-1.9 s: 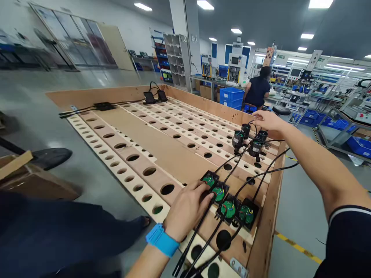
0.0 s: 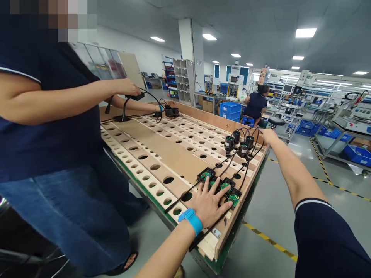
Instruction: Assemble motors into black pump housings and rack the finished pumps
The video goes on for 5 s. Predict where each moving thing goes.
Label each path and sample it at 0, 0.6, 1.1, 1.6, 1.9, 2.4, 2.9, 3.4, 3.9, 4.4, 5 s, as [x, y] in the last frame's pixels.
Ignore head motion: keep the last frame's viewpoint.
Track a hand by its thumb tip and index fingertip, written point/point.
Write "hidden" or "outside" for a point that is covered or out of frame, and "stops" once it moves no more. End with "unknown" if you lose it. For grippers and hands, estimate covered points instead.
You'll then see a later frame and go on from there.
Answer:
left hand: [231, 203]/[230, 187] [228, 214]/[223, 189] unknown
right hand: [258, 136]/[260, 133] [247, 134]/[245, 134] unknown

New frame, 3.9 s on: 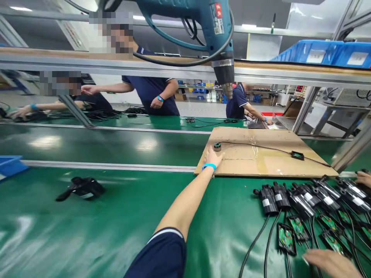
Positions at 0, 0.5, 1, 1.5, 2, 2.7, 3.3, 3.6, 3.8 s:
motor with green circuit board and cable: [217, 147] [211, 156] [192, 262] [203, 257] outside outside outside outside [183, 272]
black pump housing: [85, 188] [85, 188] [85, 188] hidden hidden outside [191, 270] [189, 274] [184, 276]
left hand: [224, 153]/[214, 146] [215, 158]/[212, 153] [153, 222]/[147, 193] unknown

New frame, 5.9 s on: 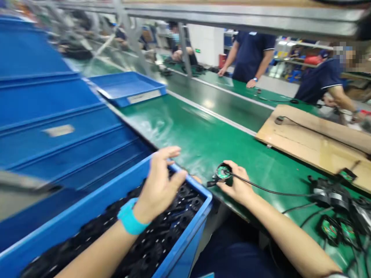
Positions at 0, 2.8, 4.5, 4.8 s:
motor with green circuit board and cable: [224, 172] [249, 156] stops
black pump housing: [223, 177] [248, 153] stops
motor with green circuit board and cable: [279, 120] [277, 185] [257, 216] [253, 214]
black pump housing: hidden [178, 206] [261, 213] [256, 213]
left hand: [186, 171]/[180, 149] [153, 206]/[169, 198] [265, 226]/[264, 201] [264, 227]/[255, 197]
right hand: [220, 181]/[224, 160] [298, 220]/[293, 192] [308, 235]/[301, 214] [301, 245]/[295, 212]

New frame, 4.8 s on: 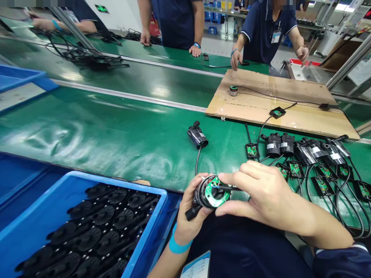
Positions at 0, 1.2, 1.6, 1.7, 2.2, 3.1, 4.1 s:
motor with green circuit board and cable: [214, 192] [180, 150] [175, 136] [161, 175] [165, 180] [156, 178] [187, 147]
black pump housing: [202, 195] [161, 156] [142, 140] [162, 177] [165, 182] [160, 177] [186, 145]
left hand: [210, 205]/[201, 179] [134, 204]/[124, 204] [120, 211]/[107, 213] [121, 208]/[105, 211] [173, 196]/[139, 180] [152, 179]/[146, 166] [178, 157]/[187, 140]
right hand: [214, 218]/[222, 183] [158, 181]/[159, 132] [123, 182]/[116, 124] [155, 190]/[145, 165] [156, 196]/[153, 167] [249, 124]/[247, 128] [230, 181]/[224, 170]

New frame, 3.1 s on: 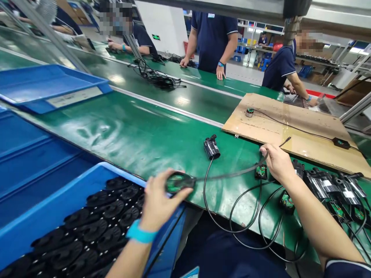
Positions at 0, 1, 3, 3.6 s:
motor with green circuit board and cable: [177, 184] [204, 159] hidden hidden
black pump housing: [180, 184] [203, 158] hidden hidden
left hand: [175, 185]/[171, 172] [194, 167]/[205, 153] unknown
right hand: [264, 149]/[261, 152] [238, 201]/[233, 189] outside unknown

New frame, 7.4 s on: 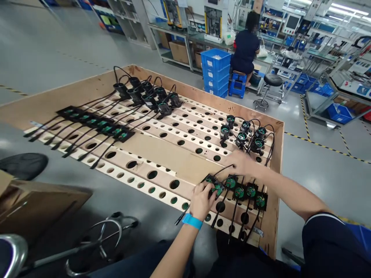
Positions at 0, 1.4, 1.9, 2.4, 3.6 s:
right hand: [228, 169]/[227, 166] [225, 180]/[213, 144] [226, 142]/[217, 134] [234, 119]/[237, 113] [241, 120]/[243, 118]

